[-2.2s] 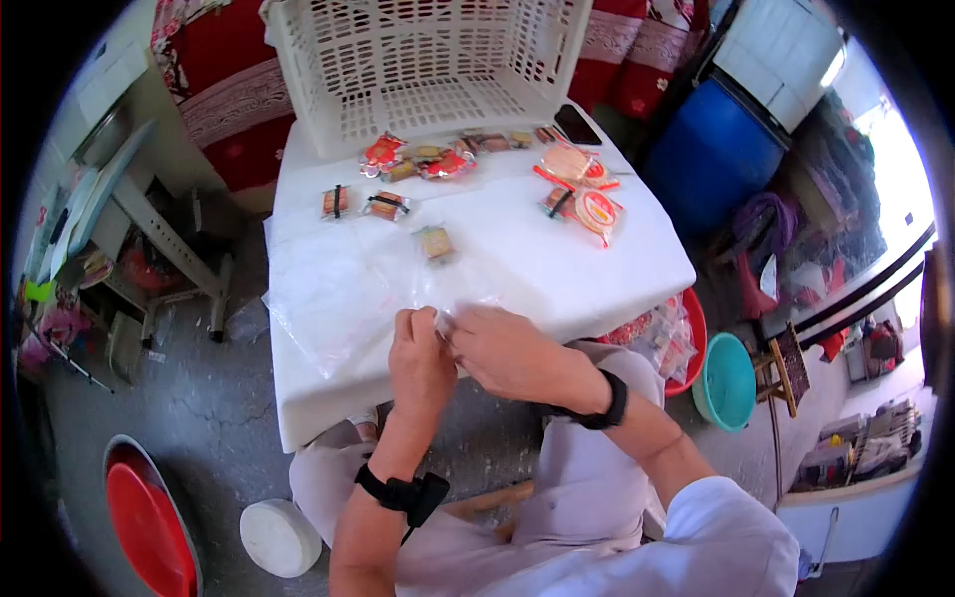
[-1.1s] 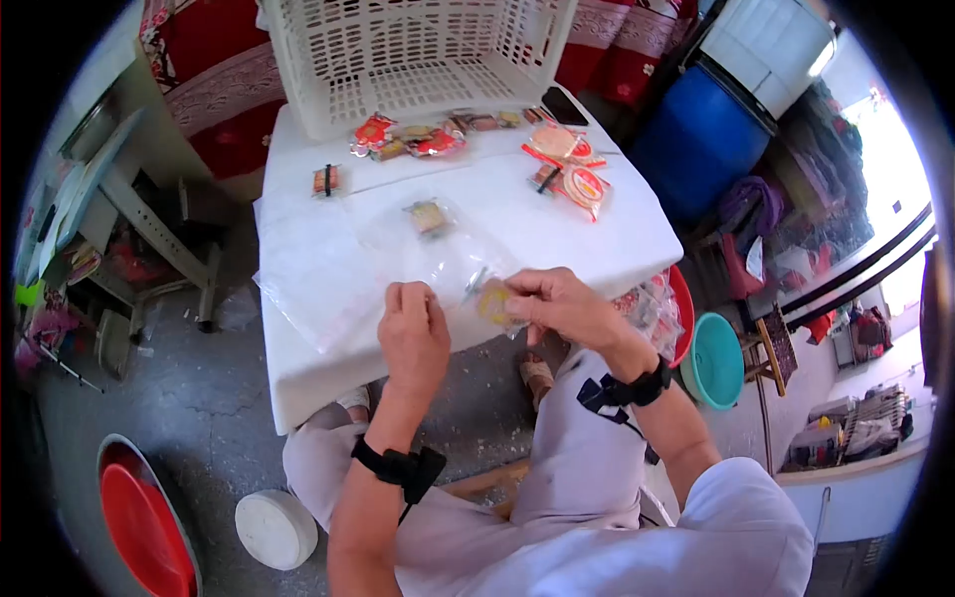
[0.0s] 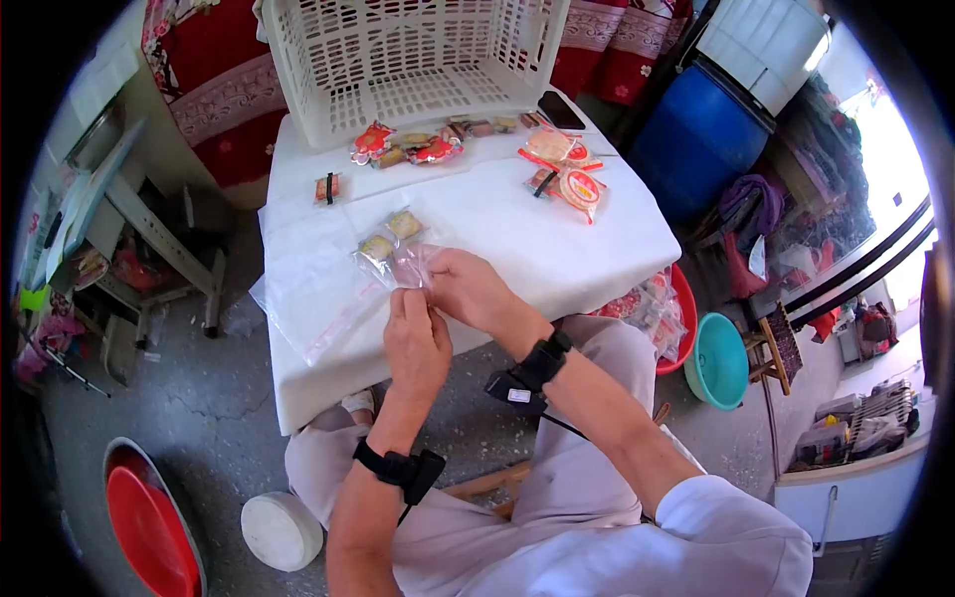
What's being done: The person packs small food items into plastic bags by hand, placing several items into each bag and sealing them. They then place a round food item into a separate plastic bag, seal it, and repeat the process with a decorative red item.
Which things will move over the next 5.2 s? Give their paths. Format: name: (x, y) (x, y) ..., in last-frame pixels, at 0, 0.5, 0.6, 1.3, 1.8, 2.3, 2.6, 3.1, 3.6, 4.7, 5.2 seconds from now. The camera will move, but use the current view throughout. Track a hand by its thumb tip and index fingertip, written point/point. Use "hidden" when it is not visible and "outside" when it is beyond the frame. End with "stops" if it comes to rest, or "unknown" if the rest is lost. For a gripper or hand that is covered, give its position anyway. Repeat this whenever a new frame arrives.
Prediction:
clear plastic bag: (406, 257) (412, 255) (408, 254) (411, 259) (420, 254) (412, 252) (423, 247) (421, 246) (418, 246) (420, 252) (420, 255)
wrapped square biscuit: (328, 188) (328, 188) (328, 188) (390, 169) (449, 281) (425, 254) (444, 245) stops
wrapped square biscuit: (415, 139) (415, 139) (415, 139) (415, 139) (415, 139) (415, 139) (415, 139) (415, 139) (416, 130) (428, 272) (414, 272)
left hand: (427, 306)/(428, 295) (433, 311)/(428, 282) (435, 316)/(433, 287) (441, 303)/(438, 288) (438, 296)/(437, 273) (427, 305)/(425, 275) (424, 307)/(422, 278) (432, 310)/(428, 296) (433, 307)/(432, 295) (436, 305)/(429, 279) (446, 316)/(438, 293)
right hand: (427, 260)/(408, 259) (374, 177)/(385, 181) (341, 171)/(351, 164) (385, 164)/(391, 166) (467, 270)/(470, 261) (442, 315)/(435, 297) (443, 314)/(446, 290) (423, 131)/(428, 128) (417, 125)/(424, 124) (459, 281)/(453, 270) (487, 286)/(485, 277)

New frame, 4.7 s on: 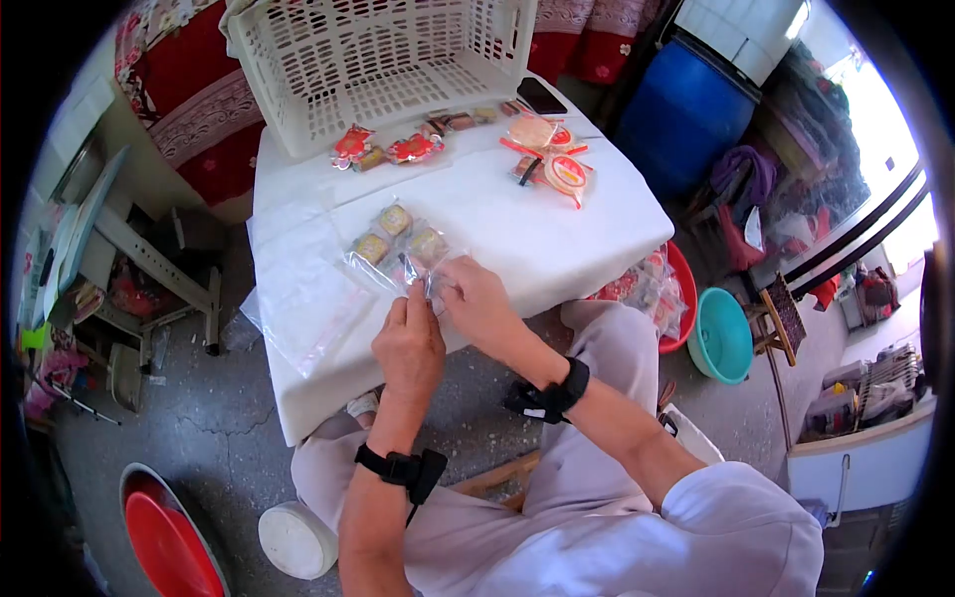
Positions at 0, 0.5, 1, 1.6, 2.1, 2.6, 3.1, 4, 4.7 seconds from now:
clear plastic bag: (406, 254) (406, 256) (401, 257) (462, 284) (621, 331) (699, 247) (668, 274) hidden hidden
wrapped square biscuit: (394, 221) (394, 221) (394, 221) (456, 244) (598, 300) hidden hidden hidden hidden
wrapped square biscuit: (370, 248) (370, 248) (370, 248) (420, 270) (565, 326) hidden hidden hidden hidden
wrapped square biscuit: (427, 245) (427, 245) (427, 245) (489, 275) (629, 313) hidden hidden hidden hidden
wrapped square biscuit: (416, 273) (402, 274) (402, 274) (460, 304) (608, 350) hidden hidden hidden hidden
clear plastic bag: hidden hidden hidden hidden hidden (334, 271) (320, 289) (359, 248) (420, 259)
left hand: (427, 306)/(418, 280) (438, 315)/(428, 294) (437, 312)/(426, 295) (480, 348)/(482, 338) (501, 367)/(505, 348) (349, 308)/(325, 286) (346, 321)/(331, 318) (380, 285)/(380, 297) (453, 297)/(406, 257)
right hand: (447, 279)/(441, 268) (476, 282)/(475, 273) (461, 276)/(464, 264) (537, 294)/(527, 295) (668, 320)/(631, 295) (720, 244)/(708, 231) (679, 261)/(663, 260) (429, 255)/(418, 247) (458, 258)/(460, 267)

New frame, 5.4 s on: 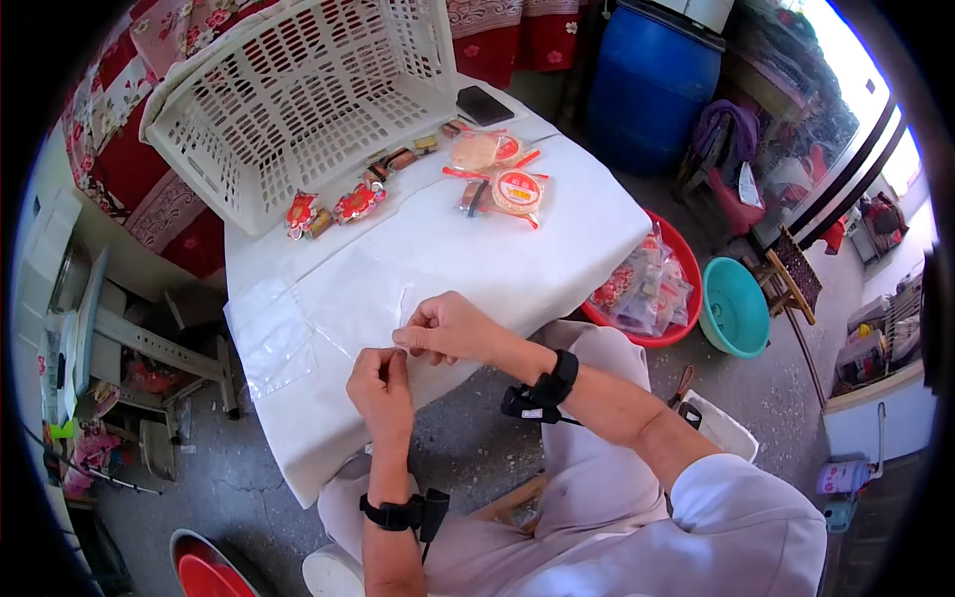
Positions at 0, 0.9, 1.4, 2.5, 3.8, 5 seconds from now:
clear plastic bag: (366, 303) (367, 302) (367, 306) (398, 302) (385, 319) (352, 322)
round rice cracker packet with red label: (518, 193) (518, 193) (518, 193) (513, 180) (411, 320) (365, 320)
left hand: (395, 352)/(395, 354) (390, 346)/(386, 351) (390, 351)/(391, 344) (401, 356)/(402, 342) (390, 345)/(388, 321) (383, 355)/(386, 330)
right hand: (399, 328)/(415, 338) (416, 322)/(421, 305) (413, 327)/(401, 306) (516, 199)/(529, 178) (445, 329)/(430, 309) (424, 352)/(409, 338)

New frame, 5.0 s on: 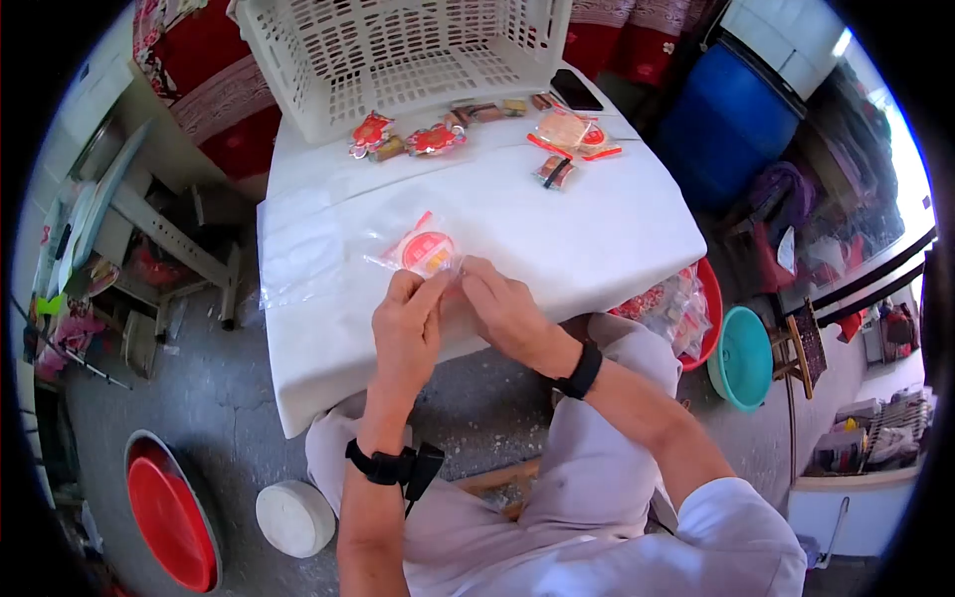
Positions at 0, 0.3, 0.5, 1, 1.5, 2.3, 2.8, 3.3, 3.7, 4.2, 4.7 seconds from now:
round rice cracker packet with red label: (425, 252) (431, 244) (412, 235) (427, 226) (425, 224) (420, 244) (407, 246) (374, 247) (376, 246) (373, 252) (363, 251)
round pale rice cracker packet: (563, 130) (563, 130) (563, 130) (563, 130) (564, 131) (483, 275) (475, 277) (424, 258) (413, 256) (407, 258) (397, 254)
left hand: (433, 294)/(447, 268) (424, 288)/(433, 263) (441, 292)/(453, 268) (441, 300)/(445, 276) (444, 299)/(446, 275) (458, 299)/(460, 272) (445, 295)/(447, 270) (439, 297)/(438, 268) (443, 303)/(443, 274) (427, 294)/(429, 279) (417, 292)/(414, 271)
right hand: (474, 302)/(465, 284) (474, 307)/(460, 282) (444, 306)/(441, 275) (539, 140)/(557, 125) (571, 123)/(588, 128) (504, 277)/(516, 293) (497, 281)/(504, 300) (459, 269)/(460, 291) (481, 269)/(483, 272) (469, 279)/(476, 269) (443, 278)/(439, 268)

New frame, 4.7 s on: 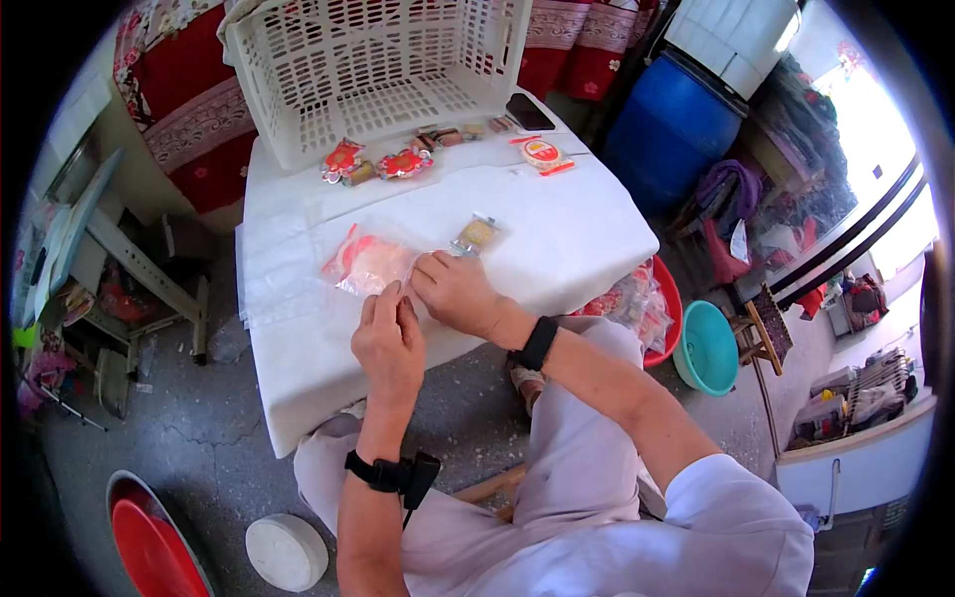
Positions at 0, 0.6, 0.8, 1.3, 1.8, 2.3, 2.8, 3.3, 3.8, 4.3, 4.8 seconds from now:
clear plastic bag: (376, 264) (413, 271) (402, 269) (416, 278) (435, 298) (697, 255) (641, 302) stops
round rice cracker packet with red label: (358, 257) (397, 260) (390, 259) (404, 260) (450, 277) (705, 229) hidden hidden hidden hidden hidden
round pale rice cracker packet: (380, 266) (425, 269) (418, 270) (432, 285) (461, 296) (702, 255) hidden hidden hidden hidden hidden
clear plastic bag: hidden hidden hidden hidden hidden (279, 265) (279, 265) (310, 272) (332, 262) (362, 259) (363, 256)
left hand: (402, 298)/(399, 279) (429, 311)/(430, 298) (441, 313)/(444, 299) (472, 346)/(473, 334) (482, 358)/(492, 348) (453, 333)/(449, 314) (280, 291)/(255, 273) (342, 296)/(335, 297) (367, 279)/(365, 282) (385, 292)/(387, 287) (389, 309)/(382, 292)
right hand: (422, 287)/(418, 278) (472, 285)/(468, 275) (463, 299)/(458, 290) (462, 288)/(483, 273) (491, 292)/(485, 277) (722, 278)/(717, 263) (689, 269)/(699, 272) (480, 232)/(471, 225) (402, 265)/(404, 282) (413, 285)/(409, 282) (417, 272)/(416, 270)

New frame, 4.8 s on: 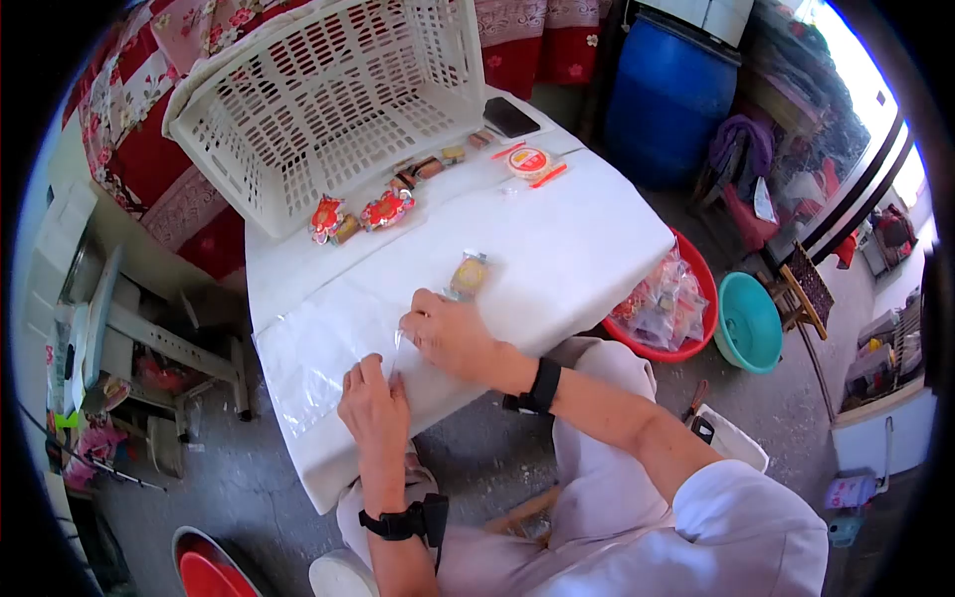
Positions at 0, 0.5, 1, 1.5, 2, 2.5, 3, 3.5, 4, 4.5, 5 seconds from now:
red flower-shaped packet: (325, 218) (325, 218) (325, 218) (320, 227) (366, 251) (429, 337) (401, 323) (366, 330) stops
red flower-shaped packet: (386, 207) (386, 207) (386, 207) (386, 207) (386, 207) (386, 207) (386, 207) (386, 207) (381, 211) (364, 208) (435, 358)
left hand: (391, 372)/(380, 359) (384, 381)/(381, 371) (379, 388)/(379, 373) (388, 387)/(382, 371) (389, 374)/(386, 375) (388, 364)/(388, 357) (411, 367)/(407, 341) (394, 379)/(390, 353) (403, 380)/(392, 351) (402, 374)/(393, 358) (378, 362)/(377, 352)
right hand: (412, 330)/(411, 328) (419, 319)/(418, 318) (363, 240)/(368, 219) (317, 217)/(330, 201) (380, 218)/(388, 242) (445, 311)/(452, 332) (427, 321)/(425, 326) (416, 353)/(424, 357) (382, 204)/(411, 188) (374, 196)/(394, 197) (451, 330)/(473, 346)

